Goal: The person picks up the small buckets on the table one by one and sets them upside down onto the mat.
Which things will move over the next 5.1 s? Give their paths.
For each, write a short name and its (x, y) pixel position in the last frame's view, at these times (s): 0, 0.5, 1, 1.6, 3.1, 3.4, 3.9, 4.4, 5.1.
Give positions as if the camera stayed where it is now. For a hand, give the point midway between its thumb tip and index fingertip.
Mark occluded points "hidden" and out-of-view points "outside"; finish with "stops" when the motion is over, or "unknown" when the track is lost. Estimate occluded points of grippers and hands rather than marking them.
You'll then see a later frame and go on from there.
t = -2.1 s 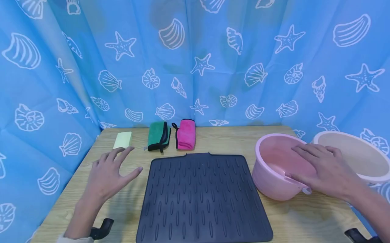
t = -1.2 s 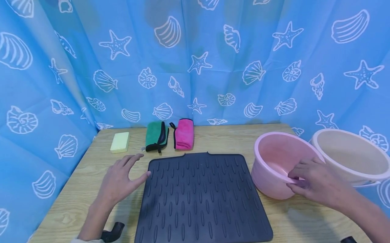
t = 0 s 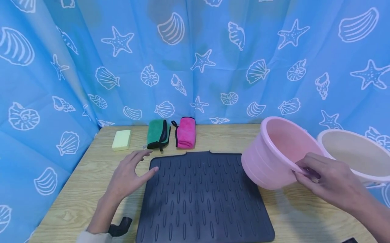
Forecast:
small pink bucket: (280, 154) (266, 151) (248, 144) (227, 143) (185, 143) (182, 144) (171, 146) (153, 153) (131, 158)
left hand: (160, 157) (166, 156) (170, 153) (172, 152) (164, 145) (163, 144) (150, 146) (133, 149) (111, 153)
right hand: (294, 172) (282, 169) (265, 162) (246, 158) (211, 154) (209, 156) (219, 162) (236, 177) (245, 198)

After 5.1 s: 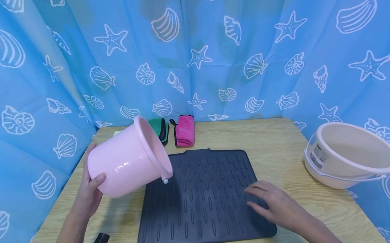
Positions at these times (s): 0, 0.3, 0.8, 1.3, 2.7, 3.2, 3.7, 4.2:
small pink bucket: (129, 159) (118, 161) (104, 165) (101, 166) (134, 160) (141, 159) (151, 159) (161, 158)
left hand: (108, 154) (98, 156) (83, 160) (83, 160) (121, 144) (130, 142) (141, 139) (158, 136)
right hand: (245, 195) (246, 201) (245, 210) stops

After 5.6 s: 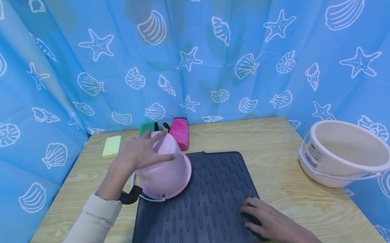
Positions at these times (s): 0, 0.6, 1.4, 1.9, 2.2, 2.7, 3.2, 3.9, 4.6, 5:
left hand: (175, 141) (179, 144) (173, 145) (181, 160) (193, 170) (208, 187) (210, 196) (210, 208) (208, 217) (208, 218)
right hand: (242, 215) (242, 215) (242, 215) (241, 215) (242, 215) (242, 215) (242, 214) (242, 215) (245, 206) (269, 176)

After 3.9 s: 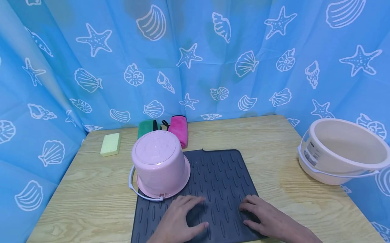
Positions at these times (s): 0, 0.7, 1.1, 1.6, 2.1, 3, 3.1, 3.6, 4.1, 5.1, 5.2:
small beige bucket with label: (342, 151) (342, 151) (342, 151) (342, 151) (342, 151) (341, 154) (336, 154) (311, 146) (291, 144) (262, 143) (260, 142)
left hand: (209, 206) (208, 214) (207, 216) (207, 217) (208, 217) (208, 217) (208, 217) (207, 217) (207, 217) (209, 195) (211, 190)
right hand: (241, 213) (244, 204) (269, 174) (310, 152) (336, 158) (345, 156) (346, 158) (326, 157) (308, 154) (287, 152) (286, 152)

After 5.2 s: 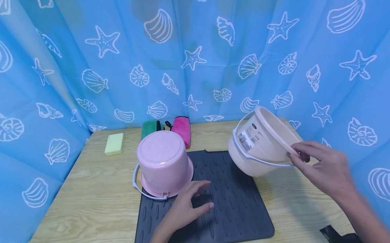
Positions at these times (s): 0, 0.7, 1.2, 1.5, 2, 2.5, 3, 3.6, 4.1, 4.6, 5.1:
small beige bucket with label: (263, 142) (250, 143) (242, 142) (242, 141) (237, 139) (235, 135) (230, 133) (226, 136) (223, 141) (224, 149) (223, 150)
left hand: (214, 189) (223, 149) (221, 147) (218, 145) (216, 141) (216, 136) (212, 129) (219, 123) (224, 125) (229, 132) (230, 131)
right hand: (289, 151) (281, 151) (275, 151) (274, 152) (276, 175) (260, 211) (256, 220) stops

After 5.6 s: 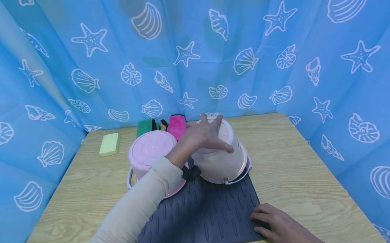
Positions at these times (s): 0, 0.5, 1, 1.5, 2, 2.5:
left hand: (228, 131) (229, 131) (233, 132) (239, 135) (239, 135) (214, 138)
right hand: (251, 220) (251, 220) (251, 220) (251, 219) (251, 219) (255, 208)

